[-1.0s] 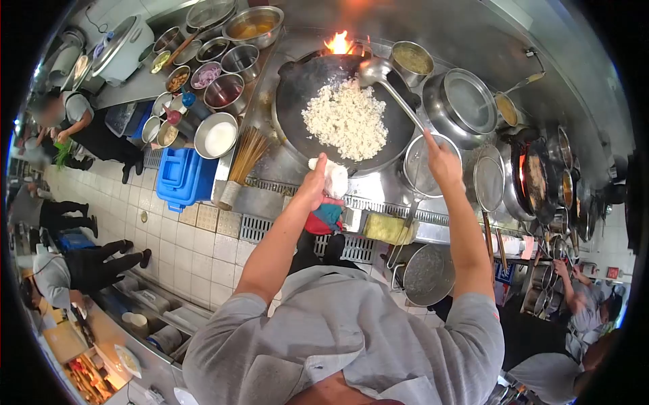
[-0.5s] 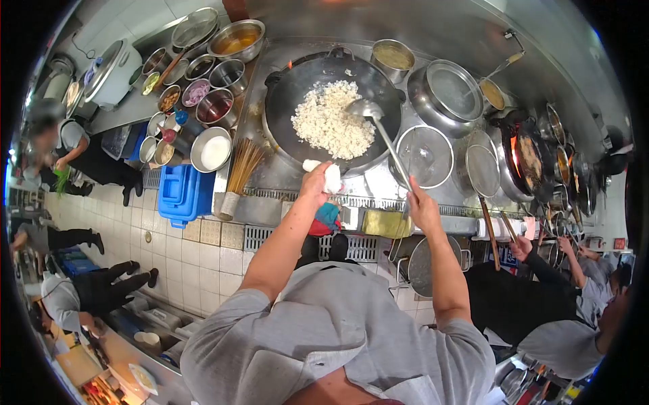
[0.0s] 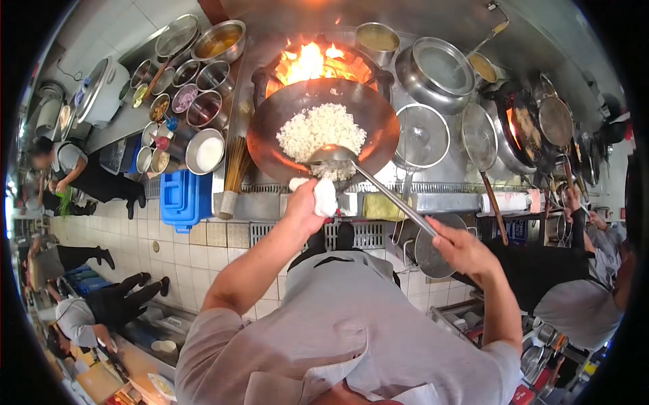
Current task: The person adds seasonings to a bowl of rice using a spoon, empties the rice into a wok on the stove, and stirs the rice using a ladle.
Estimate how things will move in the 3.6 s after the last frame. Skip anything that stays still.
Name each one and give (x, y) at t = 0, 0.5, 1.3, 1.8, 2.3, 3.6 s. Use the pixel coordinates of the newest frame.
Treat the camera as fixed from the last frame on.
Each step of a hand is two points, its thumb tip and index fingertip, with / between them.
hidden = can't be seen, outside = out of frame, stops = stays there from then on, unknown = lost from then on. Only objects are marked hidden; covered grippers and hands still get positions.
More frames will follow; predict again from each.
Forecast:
black wok with rice: (323, 132) (323, 128) (321, 142) (314, 106) (309, 104) (309, 104)
long metal ladle: (387, 192) (367, 175) (358, 140) (360, 137) (337, 151) (347, 97)
white cloth: (321, 195) (326, 192) (321, 222) (310, 179) (263, 204) (262, 206)
left hand: (314, 170)/(324, 170) (318, 182)/(326, 181) (316, 202)/(323, 197) (304, 161)/(310, 164) (272, 202)/(257, 201) (268, 201)/(255, 200)
right hand: (434, 230)/(429, 211) (409, 219)/(407, 196) (386, 199)/(388, 174) (384, 176)/(373, 161) (358, 168)/(354, 161) (357, 118)/(360, 108)

